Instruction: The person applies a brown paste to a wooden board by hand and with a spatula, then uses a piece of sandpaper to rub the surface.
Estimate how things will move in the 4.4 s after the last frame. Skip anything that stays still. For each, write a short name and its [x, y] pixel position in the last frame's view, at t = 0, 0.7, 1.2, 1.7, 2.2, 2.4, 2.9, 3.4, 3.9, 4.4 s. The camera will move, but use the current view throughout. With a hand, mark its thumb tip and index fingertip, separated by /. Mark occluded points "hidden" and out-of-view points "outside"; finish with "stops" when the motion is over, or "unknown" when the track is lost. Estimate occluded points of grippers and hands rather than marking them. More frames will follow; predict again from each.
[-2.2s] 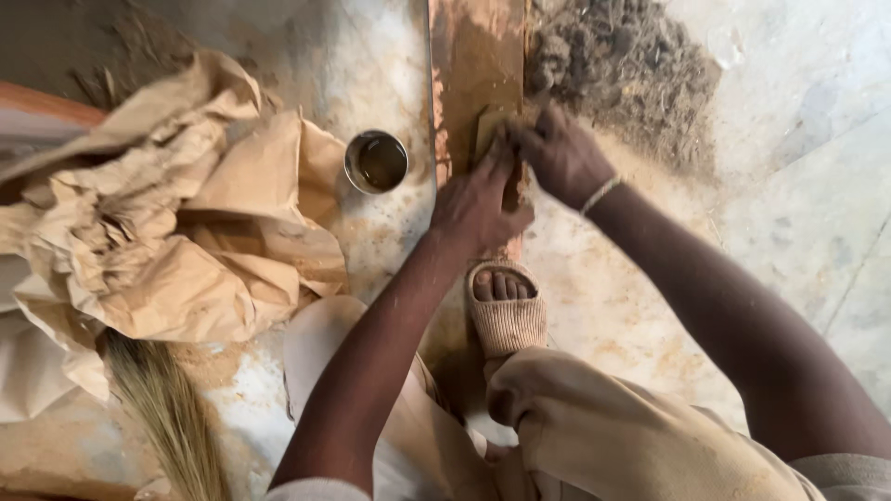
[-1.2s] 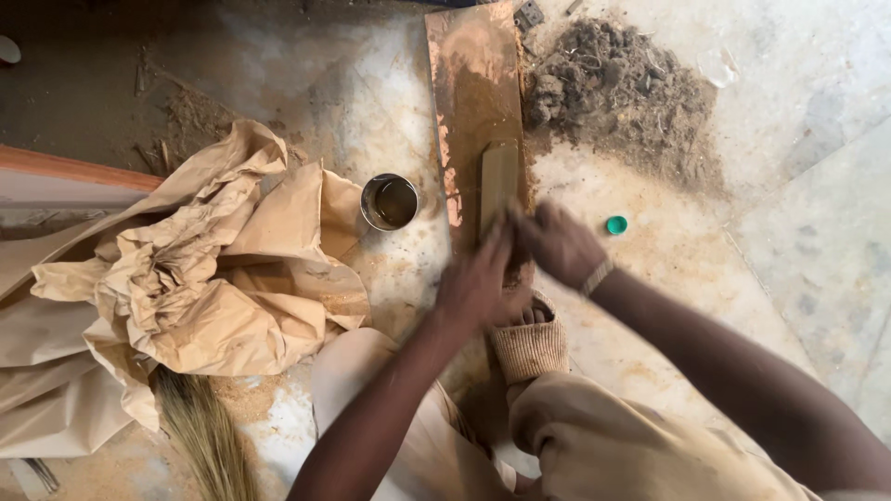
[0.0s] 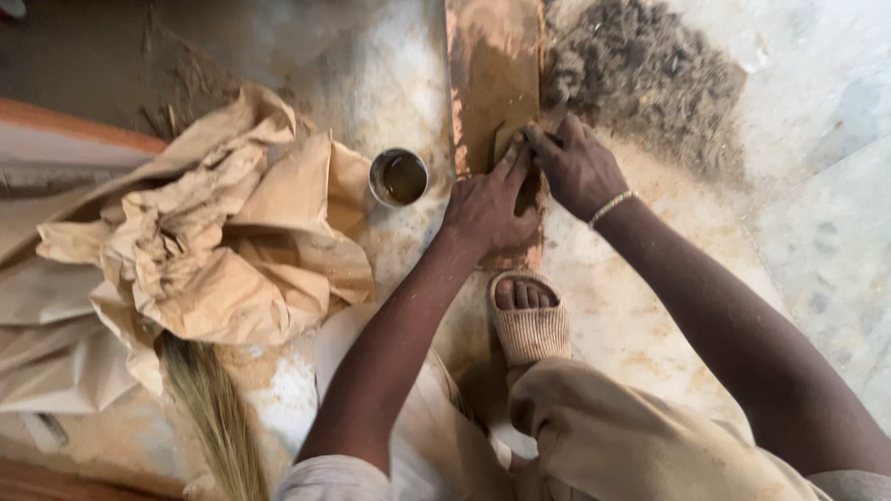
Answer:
flat metal blade: [543, 127] [544, 185] [535, 164] [542, 129] [551, 123] [543, 211] [542, 186] [541, 142] [543, 248] [571, 288]
left hand: [526, 224]/[516, 143] [536, 256]/[523, 176] [528, 248]/[512, 161] [537, 221]/[518, 137] [535, 220]/[524, 134] [527, 298]/[519, 212] [546, 265]/[519, 179] [545, 212]/[516, 138] [508, 260]/[516, 230] [543, 265]/[553, 253]
right hand: [539, 152]/[524, 132] [550, 194]/[530, 168] [540, 171]/[521, 152] [543, 145]/[524, 127] [548, 151]/[537, 124] [552, 230]/[532, 202] [545, 197]/[527, 171] [544, 150]/[527, 137] [569, 259]/[546, 250] [600, 269]/[559, 285]

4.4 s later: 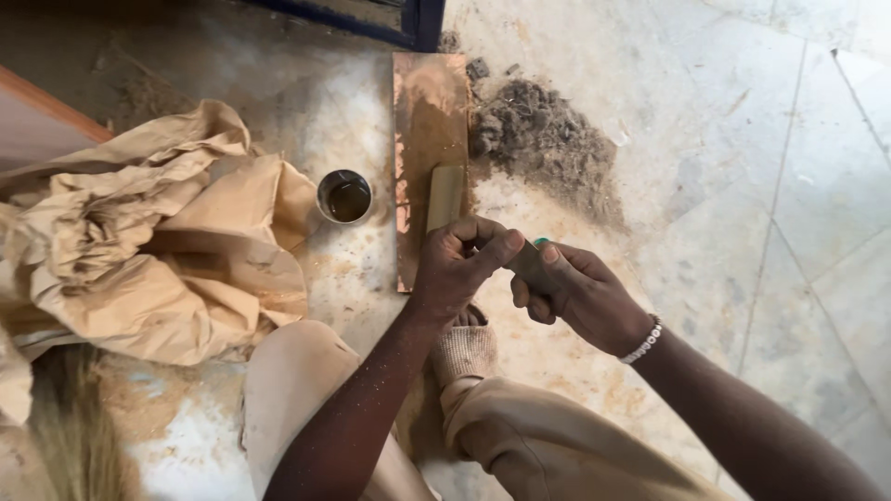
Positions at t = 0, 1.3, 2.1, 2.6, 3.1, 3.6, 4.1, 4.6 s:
flat metal blade: [530, 264] [504, 235] [503, 246] [508, 241] [500, 247] [493, 240] [499, 244] [497, 250]
left hand: [511, 241]/[514, 240] [482, 235]/[491, 207] [487, 227]/[486, 226] [469, 238]/[476, 220] [479, 232]/[481, 235] [476, 241]/[480, 221] [476, 235]/[483, 233] [476, 237]/[476, 237]
right hand: [553, 245]/[518, 267] [532, 223]/[497, 242] [524, 231]/[504, 256] [535, 227]/[499, 240] [522, 234]/[498, 255] [520, 230]/[488, 243] [518, 231]/[489, 246] [515, 241]/[496, 256]

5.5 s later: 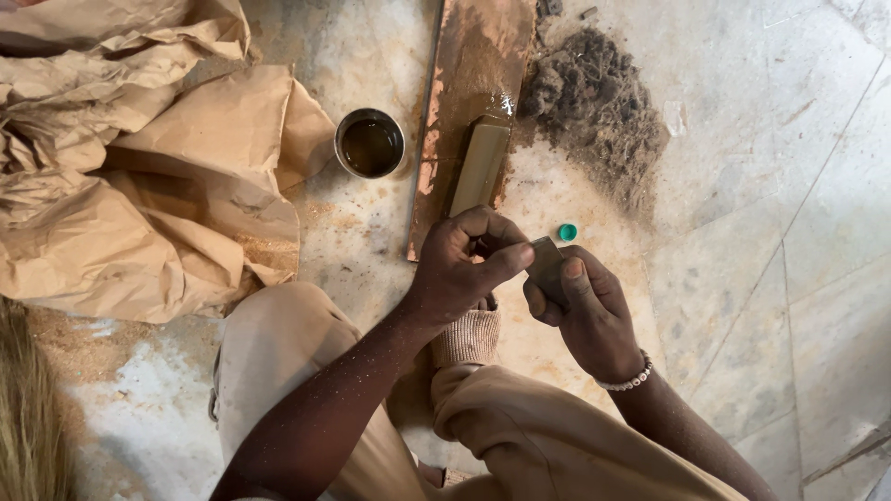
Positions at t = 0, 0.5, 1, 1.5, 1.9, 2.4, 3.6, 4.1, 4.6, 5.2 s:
flat metal blade: [547, 267] [544, 264] [551, 260] [549, 256] [551, 254] [544, 239] [548, 105] [518, 151] [502, 200] [504, 154]
left hand: [525, 254]/[517, 247] [519, 247]/[516, 243] [532, 267]/[543, 228] [533, 272]/[538, 218] [525, 264]/[534, 228] [507, 248]/[520, 206] [528, 208]/[522, 122] [506, 224]/[499, 140] [499, 265]/[491, 179] [499, 235]/[491, 149]
right hand: [579, 260]/[531, 260] [574, 259]/[530, 264] [585, 255]/[538, 262] [582, 251]/[537, 251] [584, 247]/[532, 248] [575, 230]/[542, 252] [537, 139]/[532, 112] [514, 157]/[508, 134] [498, 216]/[491, 184] [504, 178]/[495, 140]

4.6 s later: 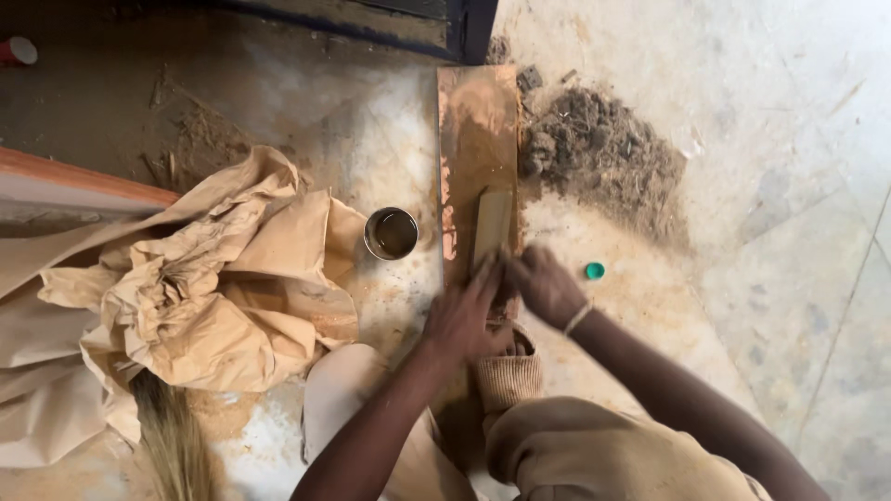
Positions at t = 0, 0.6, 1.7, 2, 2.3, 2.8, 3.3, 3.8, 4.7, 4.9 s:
flat metal blade: [510, 262] [509, 222] [505, 275] [510, 241] [513, 198] [520, 212] [520, 260] [516, 260] [533, 251] [542, 200]
left hand: [509, 320]/[492, 248] [509, 293]/[492, 222] [506, 345]/[491, 259] [507, 308]/[491, 233] [512, 276]/[490, 209] [508, 293]/[497, 218] [519, 320]/[504, 245] [518, 336]/[507, 251] [538, 330]/[527, 248] [535, 277]/[527, 201]
right hand: [516, 274]/[501, 249] [521, 239]/[502, 211] [511, 282]/[494, 250] [511, 239]/[498, 216] [518, 214]/[503, 192] [522, 235]/[503, 206] [527, 278]/[510, 243] [528, 264]/[507, 239] [536, 271]/[526, 243] [542, 217]/[537, 192]

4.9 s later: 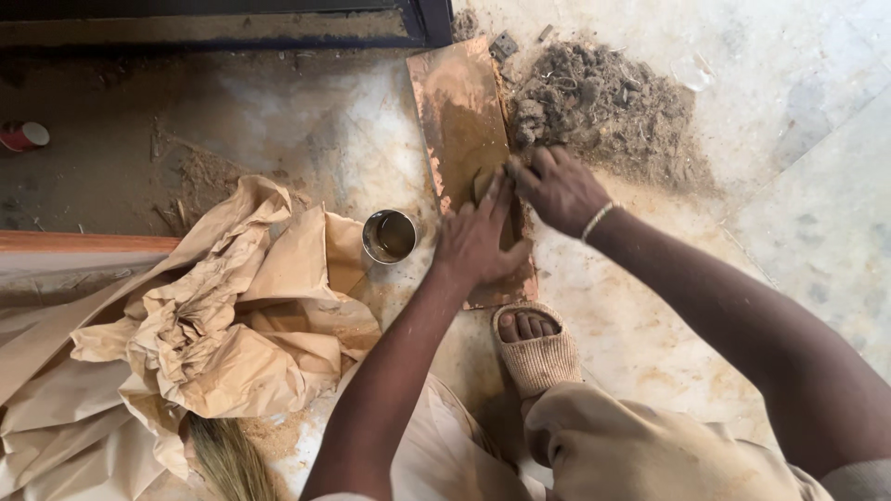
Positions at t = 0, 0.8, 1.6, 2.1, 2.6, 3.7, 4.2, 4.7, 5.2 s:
flat metal blade: [517, 164] [516, 167] [515, 215] [504, 189] [494, 167] [510, 229] [511, 199] [515, 226] [511, 236]
left hand: [525, 247]/[502, 168] [523, 255]/[504, 178] [529, 292]/[506, 213] [520, 268]/[484, 197] [509, 244]/[477, 176] [521, 298]/[494, 227] [501, 270]/[494, 201] [506, 299]/[492, 226] [506, 306]/[485, 229]
right hand: [522, 181]/[509, 156] [527, 185]/[513, 162] [536, 231]/[512, 205] [517, 214]/[501, 185] [506, 194]/[492, 160] [528, 248]/[506, 221] [512, 202]/[517, 187] [535, 237]/[506, 229] [522, 245]/[496, 231]

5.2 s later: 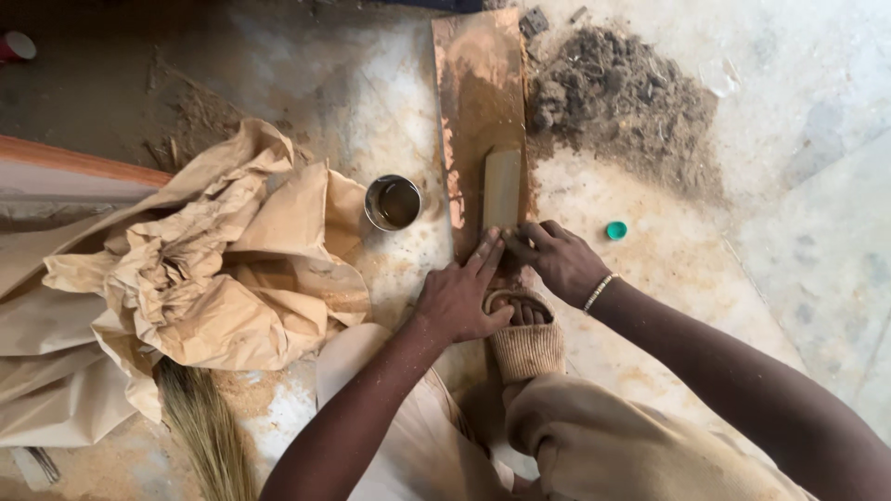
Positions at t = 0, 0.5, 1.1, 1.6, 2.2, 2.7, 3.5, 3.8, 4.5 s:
flat metal blade: [517, 238] [517, 238] [522, 249] [520, 249] [523, 237] [527, 242] [531, 198] [533, 184] [510, 203]
left hand: [504, 307]/[491, 228] [507, 303]/[489, 220] [513, 323]/[502, 241] [511, 314]/[493, 237] [516, 313]/[497, 237] [522, 315]/[499, 239] [532, 271]/[505, 196] [531, 253]/[512, 179] [513, 273]/[488, 197]
right hand: [525, 248]/[501, 231] [532, 250]/[504, 228] [544, 253]/[511, 237] [538, 256]/[511, 240] [531, 245]/[503, 231] [534, 249]/[510, 237] [547, 201]/[513, 185] [544, 195]/[521, 180] [523, 215]/[496, 198]

